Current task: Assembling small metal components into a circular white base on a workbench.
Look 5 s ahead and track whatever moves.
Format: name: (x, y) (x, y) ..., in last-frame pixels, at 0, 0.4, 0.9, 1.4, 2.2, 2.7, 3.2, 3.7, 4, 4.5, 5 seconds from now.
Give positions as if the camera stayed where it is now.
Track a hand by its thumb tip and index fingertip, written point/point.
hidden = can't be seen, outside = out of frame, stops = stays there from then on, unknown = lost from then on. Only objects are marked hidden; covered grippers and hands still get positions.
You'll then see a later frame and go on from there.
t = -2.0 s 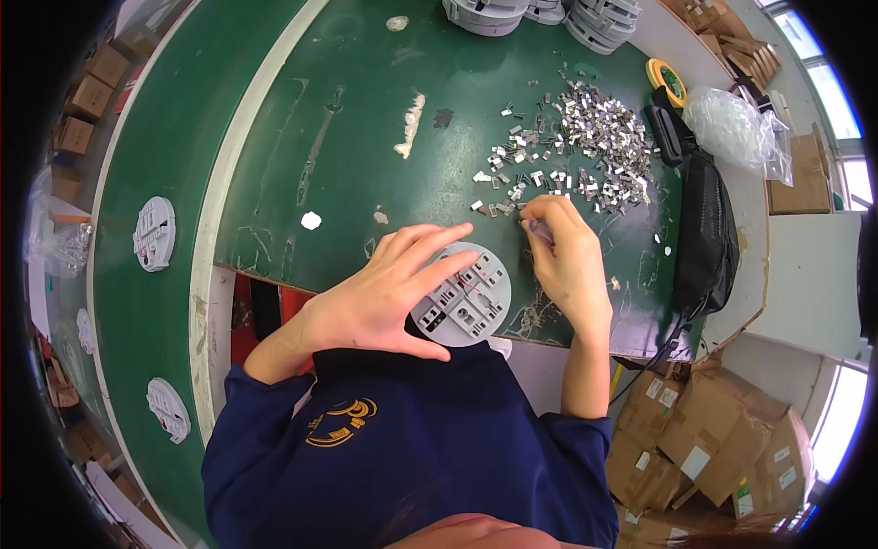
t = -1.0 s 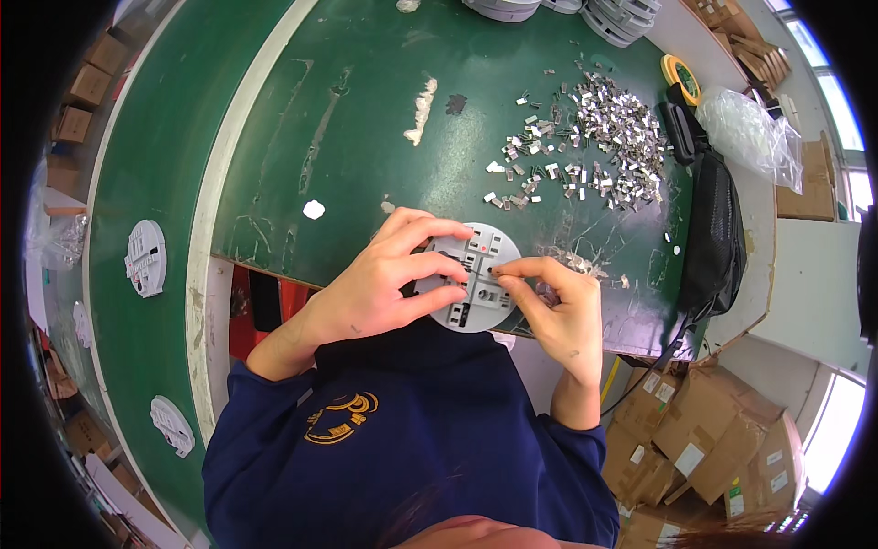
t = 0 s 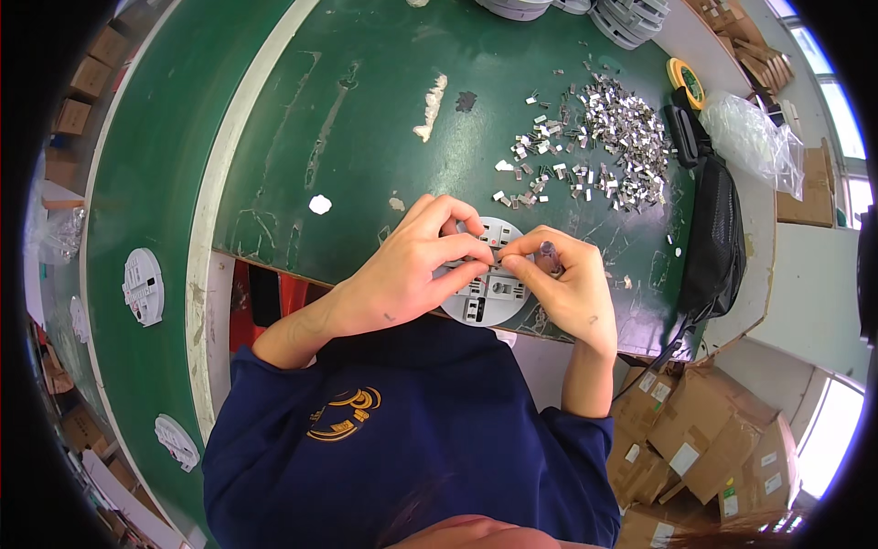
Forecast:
small dark-handled screwdriver: (547, 257) (527, 284) (504, 298) (506, 292) (555, 257) (543, 255) (537, 207) (535, 205) (558, 223) (583, 258) (565, 272)
small metal clip: hidden hidden hidden hidden hidden hidden (500, 197) (498, 195) (514, 206) (520, 248) (511, 252)
left hand: (478, 272)/(484, 261) (466, 271)/(469, 255) (468, 269)/(471, 252) (469, 270)/(472, 253) (483, 335)/(480, 217) (482, 330)/(479, 218) (483, 331)/(479, 217) (488, 326)/(482, 212) (496, 271)/(505, 207) (499, 259)/(511, 236) (477, 275)/(473, 261)
right hand: (507, 259)/(506, 254) (499, 263)/(497, 256) (494, 268)/(491, 260) (490, 266)/(490, 260) (590, 218)/(563, 272) (554, 200)/(537, 262) (512, 206)/(515, 193) (513, 206)/(517, 196) (520, 216)/(522, 208) (522, 247)/(521, 242) (520, 255)/(522, 251)

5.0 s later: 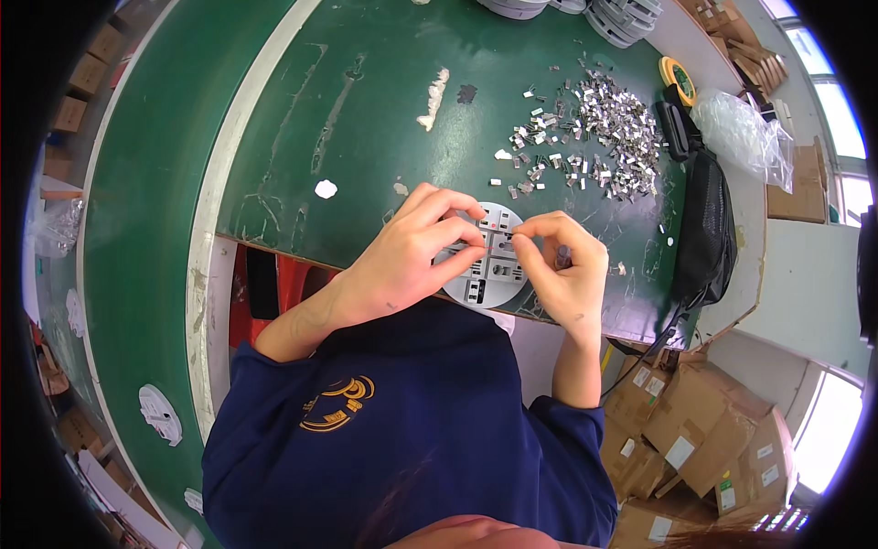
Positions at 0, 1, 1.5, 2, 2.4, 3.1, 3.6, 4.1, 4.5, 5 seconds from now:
round gray-white plastic base: (481, 255) (480, 255) (478, 255) (477, 254) (478, 255) (478, 257) (484, 256) (461, 244) (135, 150) (129, 194)
small dark-handled screwdriver: (562, 257) (535, 282) (519, 275) (504, 275) (513, 280) (565, 261) (520, 276) (594, 259) (598, 270) (601, 257)
small metal clip: (510, 237) (490, 251) (483, 248) (479, 245) (478, 246) hidden hidden hidden hidden hidden
left hand: (477, 260)/(474, 246) (472, 257)/(472, 247) (467, 257)/(464, 247) (464, 253)/(465, 241) (463, 251)/(465, 238) (486, 301)/(494, 207) (487, 312)/(495, 203) (459, 298)/(465, 181) (206, 143)/(149, 146) outside/(207, 11)
right hand: (518, 241)/(521, 236) (498, 255)/(507, 253) (496, 251)/(498, 245) (494, 256)/(492, 247) (489, 255)/(487, 246) (591, 231)/(559, 276) (508, 253)/(522, 287) (618, 258)/(583, 271) (627, 265)/(588, 274) (585, 225)/(579, 230)

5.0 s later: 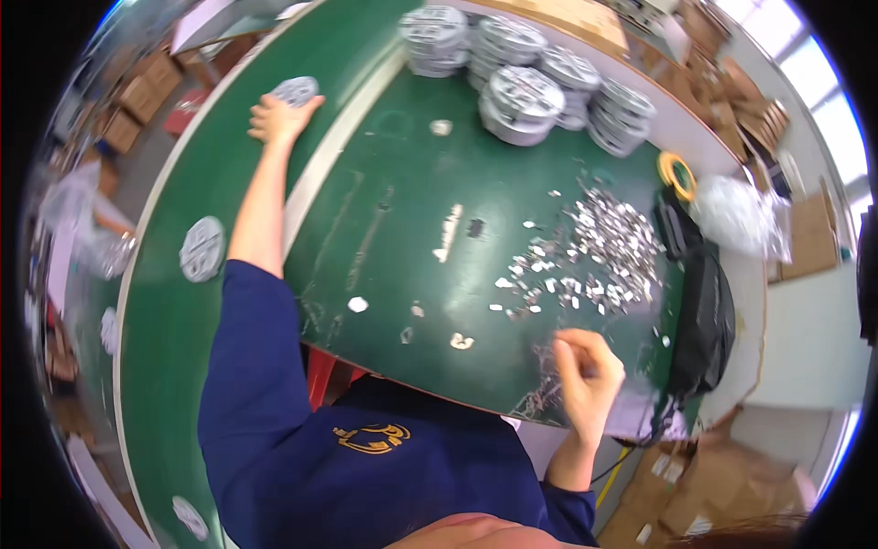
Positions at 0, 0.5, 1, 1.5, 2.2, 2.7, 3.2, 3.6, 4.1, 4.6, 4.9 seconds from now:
round gray-white plastic base: (292, 95) (324, 61) (477, 366) (482, 379) stops
small dark-handled screwdriver: (586, 368) (507, 322) (573, 368) (555, 391) (538, 388) (525, 392) (499, 404) (489, 400) (506, 398) (526, 383) (551, 375)
small metal clip: hidden hidden (539, 332) (512, 369) (494, 372) (486, 370) (483, 367) (481, 367) (482, 369) hidden hidden
left hand: (322, 100)/(266, 97) (348, 69)/(280, 68) (447, 401)/(496, 332) (459, 406)/(500, 348) (478, 382)/(490, 370) (470, 378)/(477, 367) stops
right hand: (572, 341)/(568, 346) (509, 316)/(502, 301) (538, 340)/(541, 329) (520, 371)/(519, 360) (505, 379)/(502, 371) (497, 378)/(497, 370) (493, 381)/(490, 369) (496, 394)/(484, 363) (492, 377)/(489, 368) (501, 365)/(508, 378) (569, 344)/(547, 387)

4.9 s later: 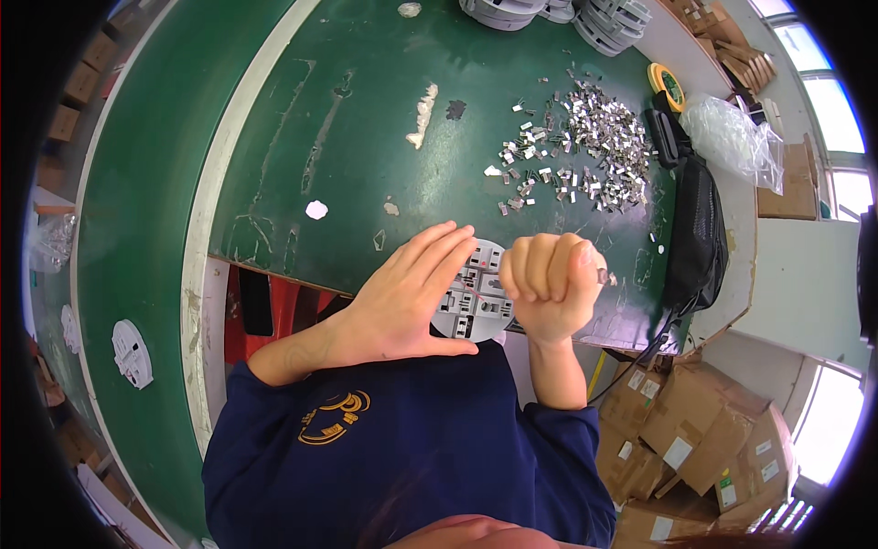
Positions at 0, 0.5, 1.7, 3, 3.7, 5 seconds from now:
small dark-handled screwdriver: (565, 276) (532, 274) (558, 287) (525, 319) (521, 306) (510, 282)
small metal clip: hidden hidden (492, 265) (485, 281) (473, 277) (465, 266)
left hand: (471, 340)/(476, 242) (469, 342)/(474, 240) (474, 279)/(484, 255) (469, 284)/(469, 272) (456, 279)/(457, 267) (449, 282)/(454, 257)
right hand: (588, 236)/(558, 292) (531, 236)/(519, 292) (497, 270)/(501, 257) (487, 287)/(496, 280) (485, 280)/(487, 273) (481, 273)/(490, 276)

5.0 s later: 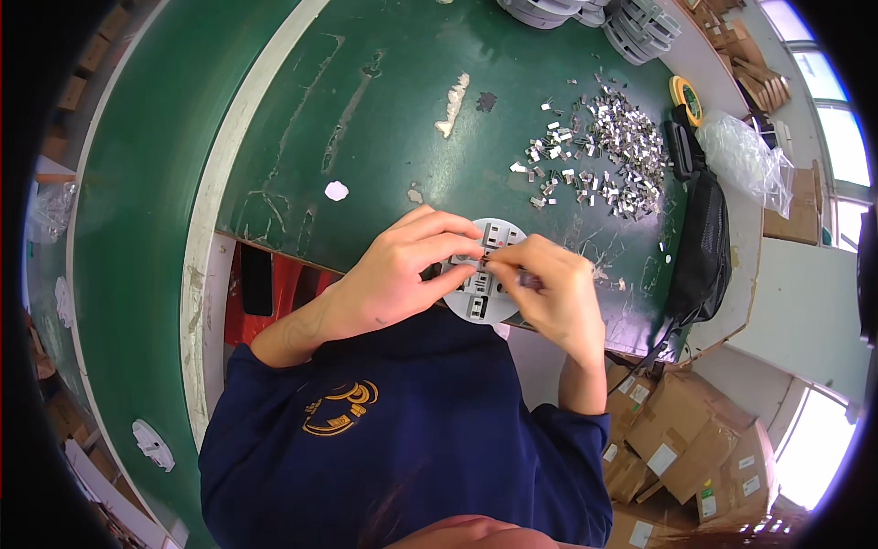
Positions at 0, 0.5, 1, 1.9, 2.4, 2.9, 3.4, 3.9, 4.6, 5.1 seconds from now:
round gray-white plastic base: (483, 270) (484, 271) (488, 268) (137, 164) stops
round gray-white plastic base: hidden hidden hidden outside outside outside (505, 178) (493, 250) (495, 271) (494, 271)
small dark-handled screwdriver: (528, 280) (555, 293) (587, 281) (605, 291) (584, 282) (580, 292) (574, 241) (596, 234) (564, 272) (552, 266)
small metal clip: hidden hidden hidden hidden hidden hidden (551, 205) (556, 209) (511, 254) (499, 259)
left hand: (466, 275)/(475, 250) (485, 327)/(499, 220) (476, 317)/(497, 216) outside outside outside (413, 204)/(413, 185) (459, 279)/(489, 217) (480, 273)/(491, 261) (482, 271)/(490, 260)
right hand: (500, 269)/(509, 273) (576, 273)/(546, 311) (622, 271)/(587, 304) (630, 265)/(607, 302) (629, 245)/(620, 278) (630, 252)/(619, 283) (560, 228)/(560, 220) (558, 222)/(562, 217) (523, 261)/(521, 250) (511, 262)/(504, 251)

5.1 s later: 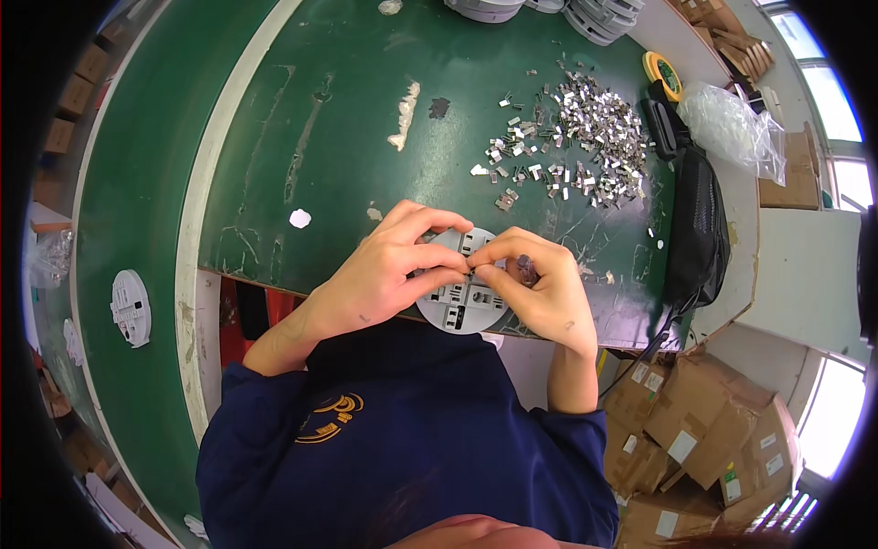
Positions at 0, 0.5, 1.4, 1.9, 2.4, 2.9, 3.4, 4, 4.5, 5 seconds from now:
small dark-handled screwdriver: (525, 269) (529, 263) (467, 308) (489, 299) (469, 294) (542, 266) (517, 261) (522, 217) (580, 208) (549, 225)
left hand: (453, 282)/(460, 270) (451, 279)/(455, 266) (444, 277)/(447, 262) (441, 273)/(446, 257) (441, 274)/(449, 251) (460, 339)/(458, 226) (459, 339)/(460, 228) (460, 330)/(454, 220) stops
right hand: (481, 270)/(474, 259) (481, 271)/(479, 262) (479, 289)/(466, 270) (468, 276)/(468, 265) (465, 274)/(467, 273) (566, 226)/(536, 280) (510, 219)/(505, 279) (506, 210)/(506, 197) (548, 201)/(548, 183) (528, 218)/(530, 205)

